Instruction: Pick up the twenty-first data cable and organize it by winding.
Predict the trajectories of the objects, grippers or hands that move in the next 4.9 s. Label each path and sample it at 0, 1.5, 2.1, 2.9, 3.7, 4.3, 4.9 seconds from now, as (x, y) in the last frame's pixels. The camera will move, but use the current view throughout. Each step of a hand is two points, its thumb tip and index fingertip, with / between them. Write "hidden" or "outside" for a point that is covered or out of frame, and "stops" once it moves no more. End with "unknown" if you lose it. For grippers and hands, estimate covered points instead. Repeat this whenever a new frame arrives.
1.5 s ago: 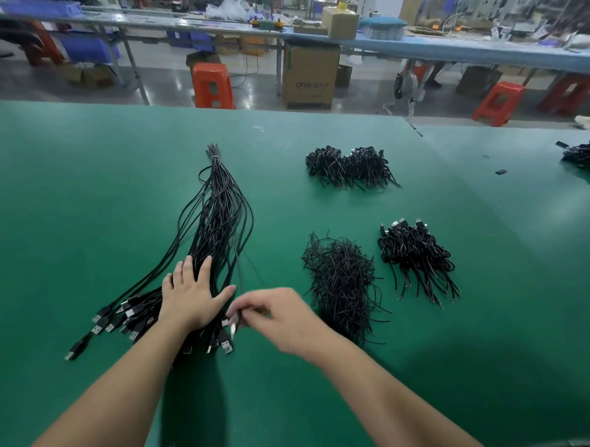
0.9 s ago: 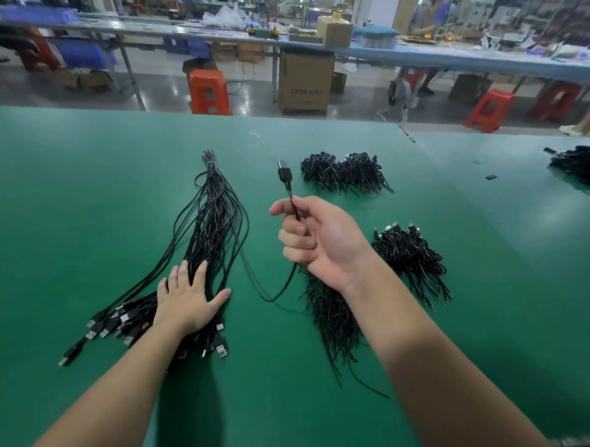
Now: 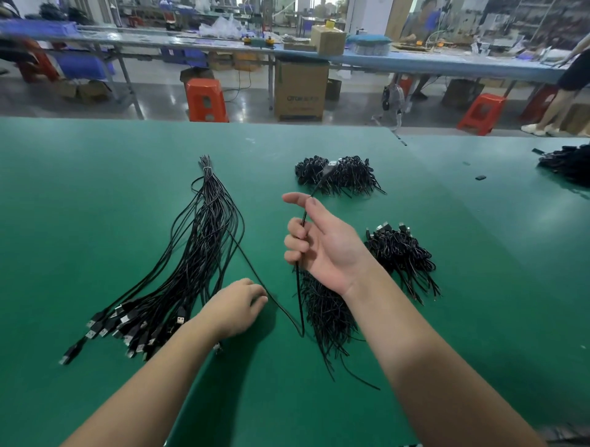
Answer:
black USB cable: (301, 309) (259, 243) (264, 270) (234, 244) (266, 250) (266, 260) (255, 252)
left hand: (265, 295)/(265, 295) (261, 223)/(294, 233) (261, 262)/(259, 300) (214, 205)/(246, 206) (260, 233)/(269, 238) (264, 258)/(267, 285) (251, 223)/(273, 231)
right hand: (302, 201)/(282, 203) (259, 247)/(261, 269) (264, 263)/(272, 278) (247, 263)/(250, 286) (266, 255)/(268, 275) (274, 252)/(279, 268) (260, 257)/(262, 281)

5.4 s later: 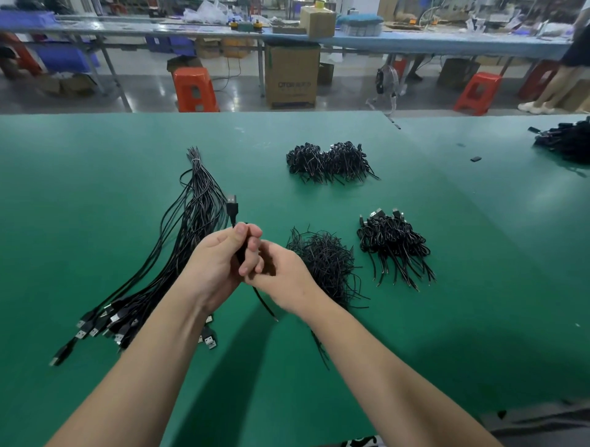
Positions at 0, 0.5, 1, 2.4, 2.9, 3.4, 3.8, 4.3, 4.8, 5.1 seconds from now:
black USB cable: (242, 251) (249, 268) (254, 267) (238, 263) (238, 274) (237, 283) (236, 284) (229, 289) (239, 284) (245, 281)
left hand: (246, 223)/(261, 237) (263, 250)/(272, 270) (261, 248)/(268, 275) (244, 266)/(240, 276) (282, 267)/(288, 257) (286, 282)/(282, 279) (274, 284)/(276, 288) (276, 280)/(285, 281) (265, 246)/(269, 243) (229, 275)/(234, 275)
right hand: (244, 273)/(244, 261) (242, 288)/(258, 279) (242, 282)/(259, 277) (238, 279)/(235, 290) unknown

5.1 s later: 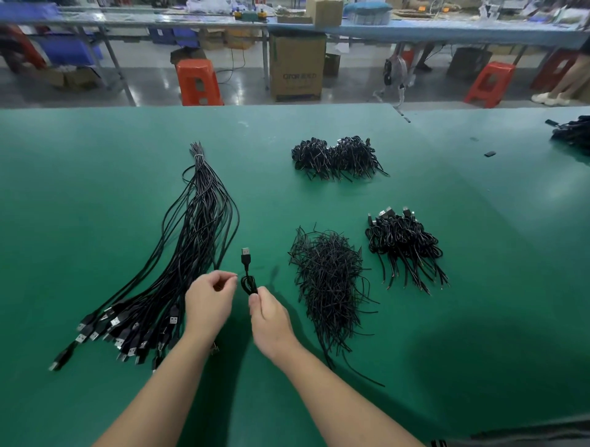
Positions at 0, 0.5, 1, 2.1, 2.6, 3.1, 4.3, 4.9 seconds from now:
black USB cable: (249, 285) (247, 286) (247, 288) (246, 288) (247, 299) (241, 309) (239, 309) (251, 289)
black twist tie: (236, 277) (256, 288) (258, 284) (251, 283) (249, 287) (245, 298) (238, 308) (246, 281)
left hand: (232, 277)/(238, 278) (238, 292)/(242, 292) (239, 299)/(240, 295) (229, 298)/(242, 299) (243, 285)/(248, 288) (241, 301)/(244, 306) (230, 302)/(228, 313) (241, 284)/(239, 281)
right hand: (253, 292)/(257, 310) (251, 293)/(245, 292) (254, 291)/(255, 310) (252, 294)/(245, 310) (254, 295)/(255, 314) (247, 304)/(252, 322) (242, 313)/(245, 315) (245, 284)/(240, 286)

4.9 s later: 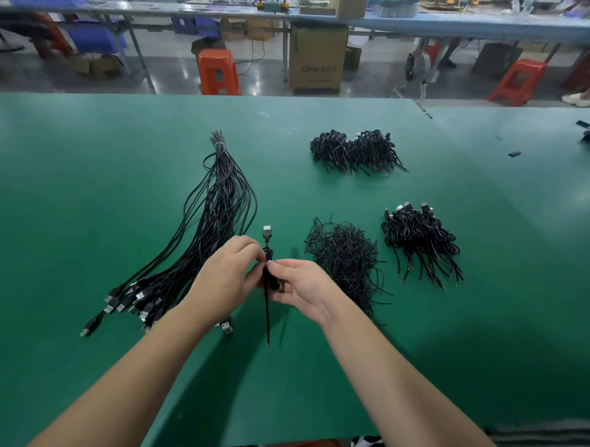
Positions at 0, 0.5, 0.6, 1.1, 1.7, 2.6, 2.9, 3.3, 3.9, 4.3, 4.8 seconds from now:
black USB cable: (270, 272) (278, 268) (278, 265) (282, 240) (269, 246) (279, 239) (279, 243) (280, 239) (285, 258) (280, 252) (294, 262)
black twist tie: (265, 264) (274, 260) (273, 257) (272, 244) (261, 244) (271, 240) (276, 243) (271, 237) (277, 242) (281, 246) (294, 260)
left hand: (260, 266)/(259, 263) (268, 256)/(264, 261) (264, 253)/(264, 259) (260, 244)/(266, 249) (255, 248)/(257, 254) (265, 240)/(269, 245) (265, 247)/(269, 250) (266, 238)/(269, 245) (266, 248)/(275, 248) (272, 241)/(273, 244) (294, 253)/(268, 232)
right hand: (265, 266)/(259, 268) (272, 261)/(268, 266) (277, 255)/(267, 261) (278, 245)/(273, 245) (280, 253)/(273, 218) (278, 246)/(270, 229) (279, 240)/(273, 250) (283, 244)/(272, 222) (283, 226)/(281, 261) (280, 244)/(268, 245) (295, 260)/(285, 263)

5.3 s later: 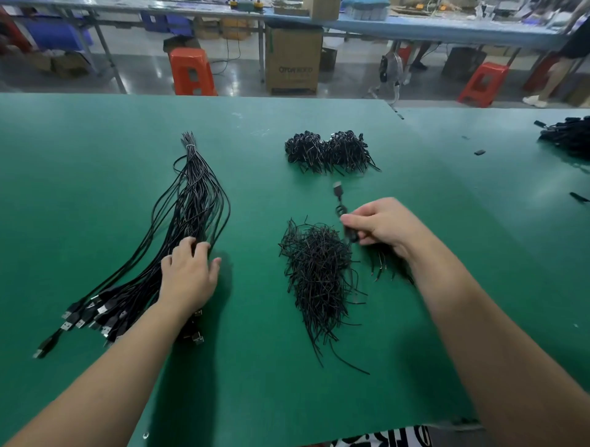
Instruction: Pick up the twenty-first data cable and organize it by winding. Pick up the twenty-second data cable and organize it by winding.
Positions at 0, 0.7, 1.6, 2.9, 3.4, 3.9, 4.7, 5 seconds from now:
black USB cable: (348, 223) (399, 223) hidden hidden hidden hidden hidden hidden
black USB cable: hidden hidden hidden (220, 265) (243, 235) (258, 238) (262, 326) (264, 328)
left hand: (214, 258)/(203, 246) (212, 273)/(201, 256) (202, 275)/(196, 277) (209, 265)/(220, 257) (238, 243)/(243, 230) (228, 268)/(220, 286) (241, 207)/(268, 211) (235, 210)/(266, 218)
right hand: (340, 221)/(343, 224) (393, 217)/(414, 219) (230, 277)/(229, 278) (225, 278)/(229, 255) (252, 215)/(237, 234) (322, 142)/(294, 146) (243, 226)/(247, 244) (239, 232)/(233, 250)

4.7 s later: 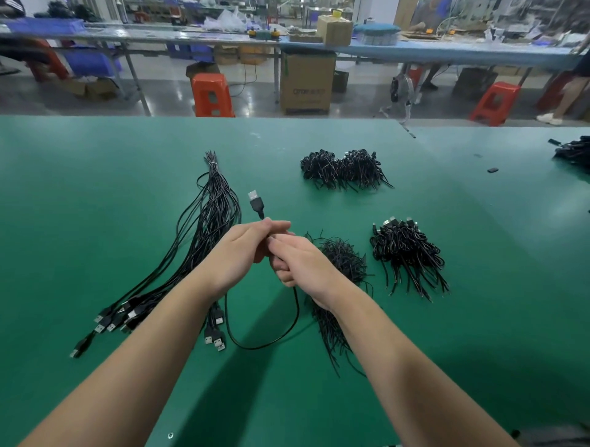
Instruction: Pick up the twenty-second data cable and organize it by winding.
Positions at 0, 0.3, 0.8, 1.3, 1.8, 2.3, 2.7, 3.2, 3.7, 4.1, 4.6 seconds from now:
black USB cable: (284, 332) (285, 333) (285, 256) (280, 249) (284, 260) (276, 245) (274, 257) (270, 223) (252, 251) (257, 259) (288, 254)
left hand: (266, 220)/(290, 224) (261, 222)/(288, 230) (273, 239)/(283, 278) (269, 232)/(290, 239) (285, 260)/(290, 286) (261, 223)/(273, 223) (274, 220)/(291, 239) (258, 218)/(271, 217) (249, 213)/(266, 222) (265, 235)/(282, 249) (274, 241)/(283, 262)
right hand: (267, 237)/(271, 254) (264, 243)/(258, 260) (285, 251)/(295, 266) (283, 250)/(288, 268) (286, 255)/(292, 271) (281, 256)/(284, 275) (291, 244)/(293, 260) (286, 234)/(287, 254) (271, 269)/(265, 278) (251, 281)/(273, 276) (266, 269)/(284, 258)

